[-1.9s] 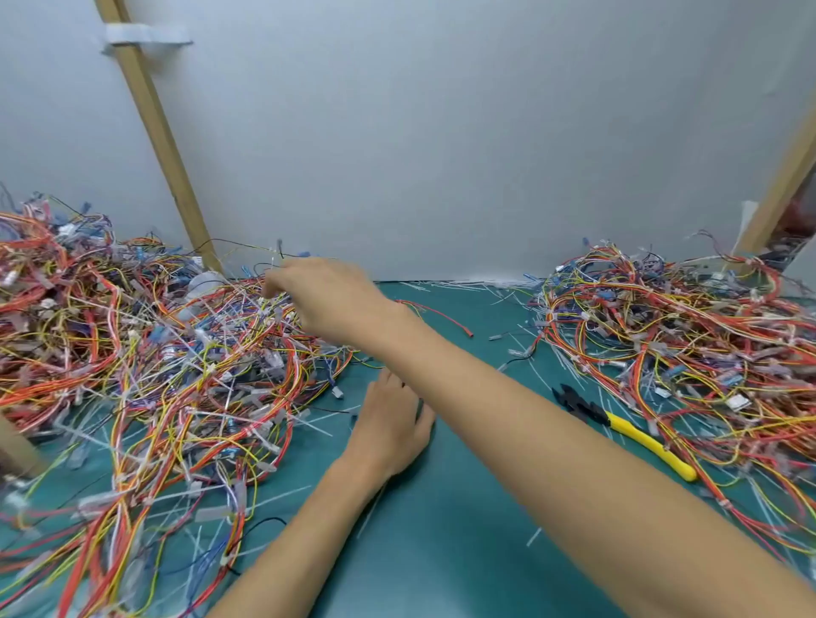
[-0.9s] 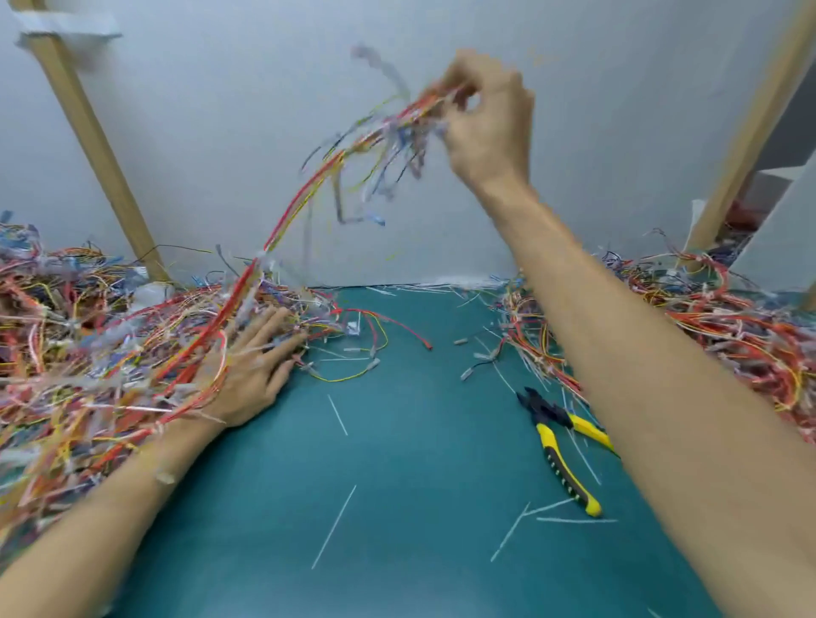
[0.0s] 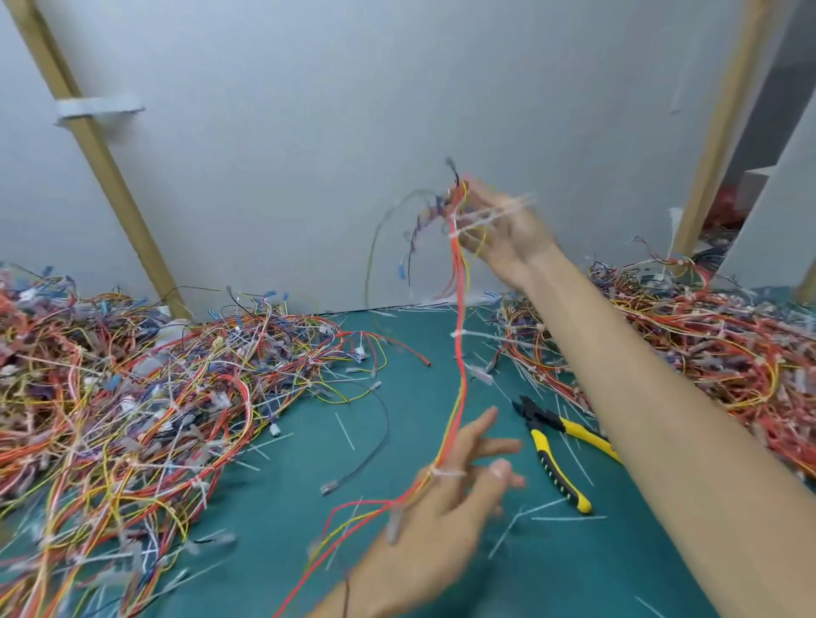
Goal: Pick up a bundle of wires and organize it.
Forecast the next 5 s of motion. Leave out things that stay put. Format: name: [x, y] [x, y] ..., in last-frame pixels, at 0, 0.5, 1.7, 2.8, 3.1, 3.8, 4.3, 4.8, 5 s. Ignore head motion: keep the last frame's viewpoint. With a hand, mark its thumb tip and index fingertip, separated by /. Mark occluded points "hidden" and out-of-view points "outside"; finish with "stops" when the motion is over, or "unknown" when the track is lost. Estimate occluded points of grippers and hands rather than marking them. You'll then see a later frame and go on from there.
red and yellow wire bundle: [459, 401] [485, 365] [473, 438] [474, 440] [472, 432] [487, 414] [459, 467] stops
left hand: [514, 468]/[510, 407] [438, 366]/[450, 351] [392, 347]/[425, 348] [390, 344]/[428, 343] [394, 344]/[420, 338] [391, 284]/[375, 277] [389, 360]/[380, 354] stops
right hand: [469, 188]/[455, 187] [463, 280]/[459, 238] [470, 399]/[452, 352] [464, 391]/[450, 350] [462, 382]/[471, 345] [459, 340]/[412, 334] [444, 391]/[431, 358] stops

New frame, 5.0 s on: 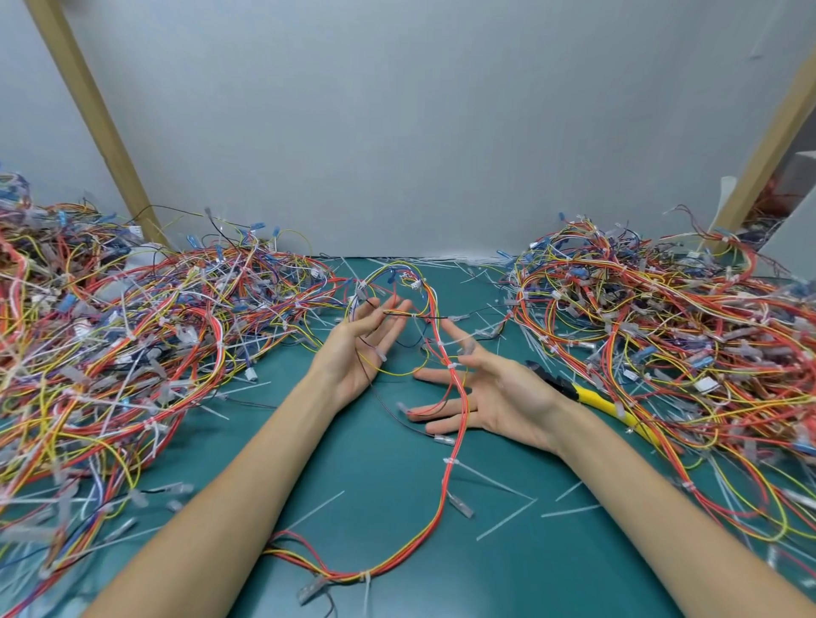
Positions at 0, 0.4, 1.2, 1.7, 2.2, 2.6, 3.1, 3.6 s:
red and yellow wire bundle: [456, 440] [458, 440] [458, 437] [450, 345] [463, 386] [460, 391] stops
left hand: [388, 314]/[384, 302] [387, 314]/[383, 301] [391, 293]/[378, 284] [414, 308]/[425, 299] [411, 350]/[482, 377] stops
right hand: [449, 358]/[434, 319] [450, 356]/[432, 321] [443, 376]/[428, 318] [457, 265]/[439, 233] [454, 325]/[452, 279] [458, 324]/[458, 283] stops

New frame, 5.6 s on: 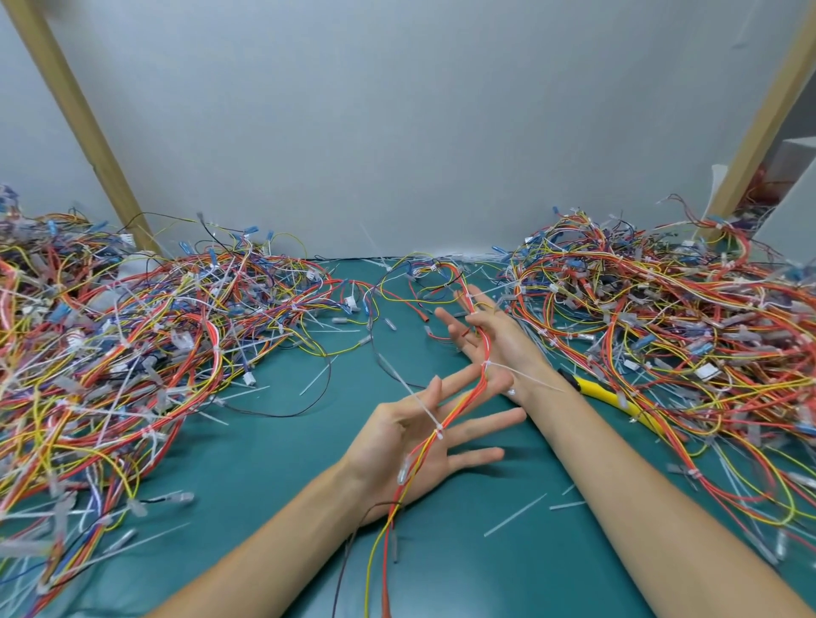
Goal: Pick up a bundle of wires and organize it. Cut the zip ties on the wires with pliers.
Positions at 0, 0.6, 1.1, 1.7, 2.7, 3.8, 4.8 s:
red and yellow wire bundle: [472, 392] [483, 397] [490, 402] [498, 395] [427, 380] [422, 433] [417, 430]
yellow and black cutting pliers: [585, 389] [585, 389] [585, 389] [585, 389] [585, 389] [566, 396] [492, 283]
left hand: [446, 383]/[488, 371] [445, 374]/[488, 372] [440, 366]/[483, 371] [447, 371]/[493, 376] [402, 308]/[421, 297] [406, 357]/[424, 358] [407, 349]/[424, 352]
right hand: [460, 320]/[461, 286] [465, 321]/[462, 288] [466, 320]/[462, 289] [474, 298]/[467, 253] [451, 369]/[440, 367] [541, 418]/[580, 397] [451, 281]/[472, 281]

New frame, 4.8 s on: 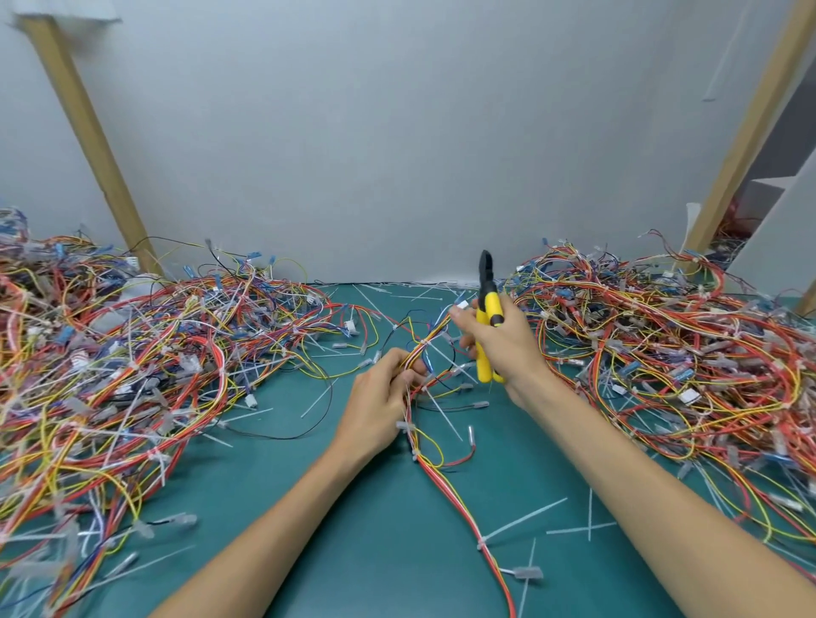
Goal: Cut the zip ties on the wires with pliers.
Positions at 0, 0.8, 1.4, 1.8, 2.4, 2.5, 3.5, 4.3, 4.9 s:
red and yellow wire bundle: [416, 452] [470, 438] [452, 342] [401, 465] [387, 462] [387, 463] [426, 451] [415, 441] [417, 448]
yellow and black cutting pliers: [490, 312] [547, 285] [546, 269] [519, 323] [501, 324] [499, 319] [495, 335] [498, 353] [484, 359]
left hand: [406, 373]/[423, 376] [488, 456]/[474, 463] [471, 345]/[470, 343] [400, 451]/[398, 473] [446, 365]/[439, 361] [447, 369]/[442, 370] [424, 351]/[426, 367] [418, 360]/[416, 368] [427, 372]/[425, 379]
right hand: [449, 309]/[468, 309] [505, 277]/[526, 277] [499, 256]/[508, 260] [474, 326]/[483, 323] [464, 335]/[477, 324] [464, 330]/[478, 319] [486, 340]/[501, 326] [491, 378]/[513, 351] [485, 396]/[498, 369]

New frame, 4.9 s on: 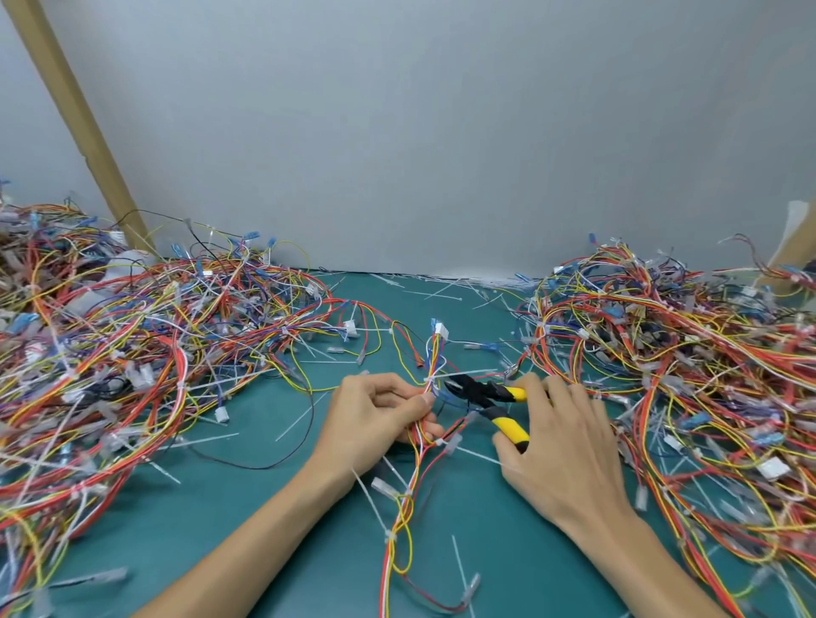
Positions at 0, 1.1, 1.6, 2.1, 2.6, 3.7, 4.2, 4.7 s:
red and yellow wire bundle: [408, 497] [410, 514] [409, 512] [406, 516] [407, 515] [407, 514] [411, 508] [403, 498]
left hand: [430, 401]/[427, 410] [444, 414]/[438, 423] [445, 416]/[437, 423] [448, 419]/[441, 425] [448, 421]/[441, 428] [449, 417]/[444, 425] [454, 404]/[454, 413] [436, 405]/[442, 424]
right hand: [500, 437]/[520, 403] [486, 435]/[516, 393] [483, 436]/[508, 395] [489, 435]/[515, 423] [494, 433]/[522, 434] [497, 432]/[519, 428] [497, 424]/[516, 414] [484, 444]/[506, 403]

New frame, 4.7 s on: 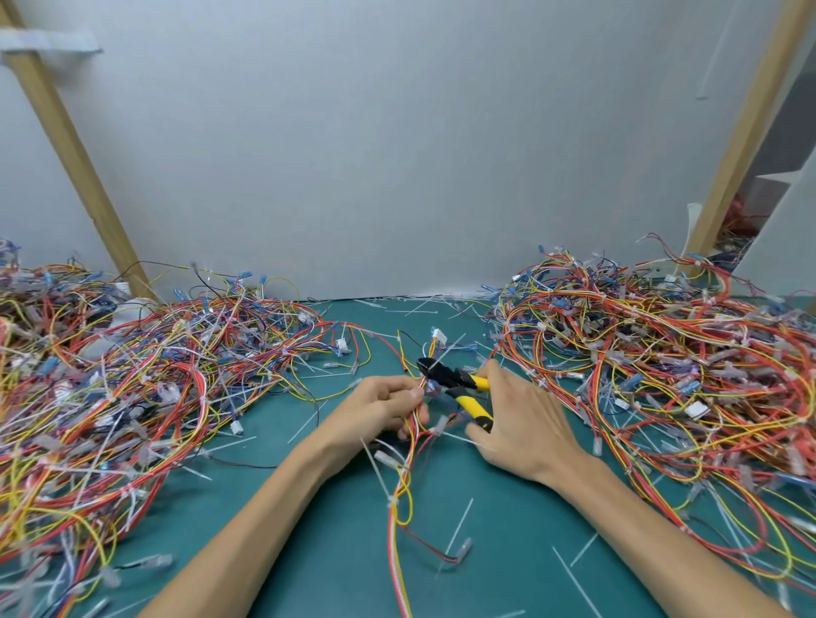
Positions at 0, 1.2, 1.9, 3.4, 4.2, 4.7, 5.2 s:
red and yellow wire bundle: [403, 474] [411, 466] [415, 473] [425, 483] [395, 481] stops
yellow and black cutting pliers: [468, 391] [480, 379] [477, 383] [481, 393] stops
left hand: [422, 392]/[429, 408] [405, 379]/[408, 391] [419, 383]/[420, 398] [430, 393]/[431, 413] [416, 376]/[397, 413] [417, 377]/[404, 416] [418, 377]/[405, 417]
right hand: [466, 420]/[480, 386] [481, 414]/[488, 367] [481, 418]/[484, 371] [483, 405]/[496, 402] [477, 410]/[481, 379] [477, 412]/[480, 385] [487, 410]/[494, 404]

